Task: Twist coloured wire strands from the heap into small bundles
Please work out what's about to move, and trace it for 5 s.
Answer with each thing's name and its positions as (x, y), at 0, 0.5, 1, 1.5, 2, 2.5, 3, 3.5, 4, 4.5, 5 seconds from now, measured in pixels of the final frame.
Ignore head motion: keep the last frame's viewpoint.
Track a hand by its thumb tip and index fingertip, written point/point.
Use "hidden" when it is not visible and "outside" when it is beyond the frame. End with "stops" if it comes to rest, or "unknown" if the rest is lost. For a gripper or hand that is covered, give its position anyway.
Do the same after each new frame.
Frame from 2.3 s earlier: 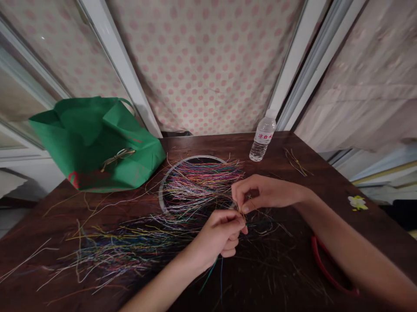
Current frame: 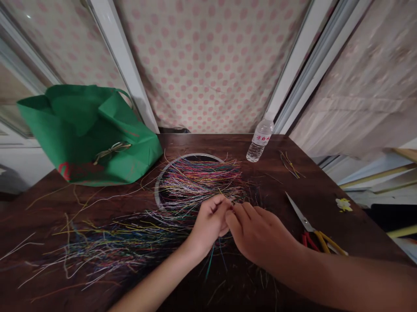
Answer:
green wire bundle: (228, 211) (239, 210) (245, 221) (243, 218) (231, 206) (229, 204) (231, 203) (229, 203) (232, 203) (231, 204) (236, 206)
left hand: (231, 199)/(228, 212) (234, 218)/(241, 222) (236, 225)/(244, 227) (245, 214)/(237, 231) (228, 213)/(232, 222) (227, 207)/(229, 220) (228, 205)/(228, 221) (224, 207)/(229, 214) (225, 211)/(233, 217) (229, 205)/(229, 222) (229, 217)/(236, 220)
right hand: (240, 222)/(231, 222) (241, 213)/(239, 216) (238, 223)/(243, 229) (243, 208)/(244, 213) (233, 210)/(232, 207) (236, 204)/(233, 205) (230, 204)/(231, 207) (229, 207)/(229, 209) (232, 207)/(231, 203) (233, 206)/(233, 208) (234, 208)/(234, 209)

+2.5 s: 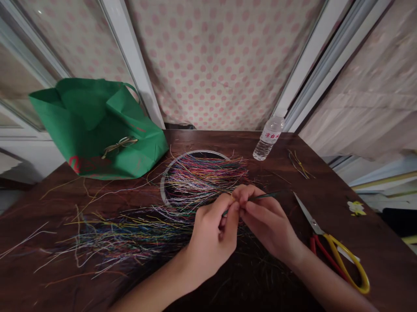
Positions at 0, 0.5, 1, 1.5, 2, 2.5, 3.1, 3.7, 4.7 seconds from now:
green wire bundle: (239, 204) (240, 203) (238, 202) (241, 203) (241, 204) (245, 205) (245, 206) (245, 207) (247, 212)
left hand: (236, 206)/(238, 219) (238, 204)/(237, 220) (232, 206)/(238, 213) (234, 210)/(243, 217) (238, 205)/(238, 221) (237, 217)/(246, 220) (242, 211)/(245, 217) (243, 209)/(239, 212) (245, 225)/(245, 227)
right hand: (246, 204)/(244, 204) (240, 204)/(241, 207) (238, 206)/(237, 208) (242, 207)/(240, 202) (242, 206)/(243, 208) (244, 207)/(244, 208) (249, 207)/(249, 209) (247, 208)/(249, 214) (251, 213)/(251, 218)

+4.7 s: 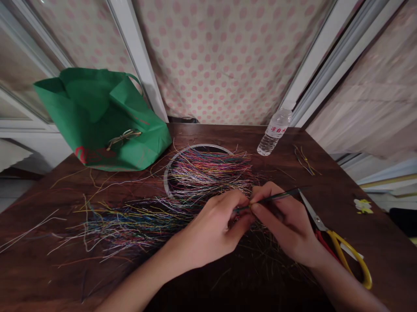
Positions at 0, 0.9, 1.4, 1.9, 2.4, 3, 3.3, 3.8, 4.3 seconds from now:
left hand: (248, 217)/(248, 220) (239, 192)/(238, 194) (244, 207)/(253, 206) (254, 217)/(253, 218) (243, 202)/(245, 192) (240, 208)/(253, 205) (242, 221)/(250, 220) (246, 202)/(245, 224) (242, 210)/(255, 198)
right hand: (254, 206)/(255, 210) (248, 206)/(248, 209) (258, 204)/(255, 206) (257, 209)/(254, 211) (256, 205)/(254, 206) (257, 208)/(255, 209) (254, 212)/(252, 214) (252, 220)/(250, 221) (260, 201)/(258, 205)

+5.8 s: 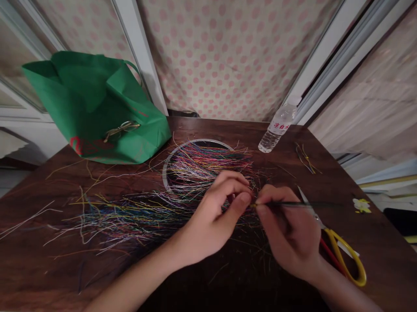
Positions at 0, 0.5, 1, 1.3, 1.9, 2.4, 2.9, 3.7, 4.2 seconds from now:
green wire bundle: (255, 205) (259, 206) (257, 205) (259, 204) (257, 208) (257, 207) (254, 198) (266, 179) (265, 173)
left hand: (247, 196)/(254, 204) (247, 208)/(259, 208) (250, 210)/(259, 212) (250, 209)/(259, 208) (252, 206)/(255, 215) (247, 212)/(251, 220) (250, 203)/(249, 215) (241, 194)/(241, 203) (216, 181)/(215, 193)
right hand: (259, 209)/(258, 210) (265, 206)/(263, 207) (262, 205)/(259, 208) (257, 205)/(258, 209) (261, 210)/(260, 212) (262, 209)/(261, 209) (258, 201)/(255, 203) (291, 165)/(281, 172) (314, 155)/(303, 162)

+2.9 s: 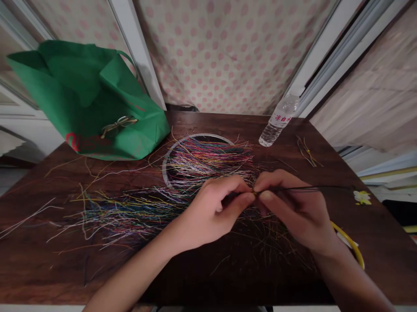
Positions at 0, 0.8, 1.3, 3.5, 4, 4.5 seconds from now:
red and yellow handled scissors: (342, 234) (342, 234) (342, 234) hidden hidden (272, 224)
left hand: (252, 197)/(250, 209) (242, 188)/(242, 197) (217, 176)/(215, 187) (228, 179)/(230, 194) (230, 172)/(231, 181) (228, 170)/(234, 188)
right hand: (260, 195)/(257, 197) (294, 157)/(283, 165) (318, 146)/(307, 154) unknown

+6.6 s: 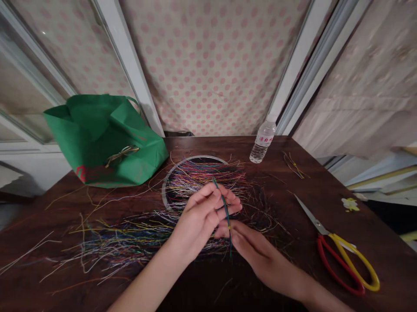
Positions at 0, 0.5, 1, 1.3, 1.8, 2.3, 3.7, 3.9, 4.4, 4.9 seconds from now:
green wire bundle: (227, 215) (239, 236) (280, 185) (296, 166) (296, 166) (296, 166) (296, 166) (296, 166) (296, 166) hidden
red wire bundle: hidden hidden hidden hidden (205, 166) (205, 144) (253, 185) (250, 198) (229, 212) (244, 175)
left hand: (222, 190)/(225, 194) (194, 177)/(200, 181) (177, 165)/(182, 167) (172, 164)/(178, 165) (153, 161)/(158, 161) (170, 164)/(176, 169) (242, 217)/(248, 221) (229, 198)/(236, 211) (217, 190)/(220, 198) (211, 184)/(219, 194)
right hand: (235, 235)/(227, 234) (247, 236)/(242, 246) unknown

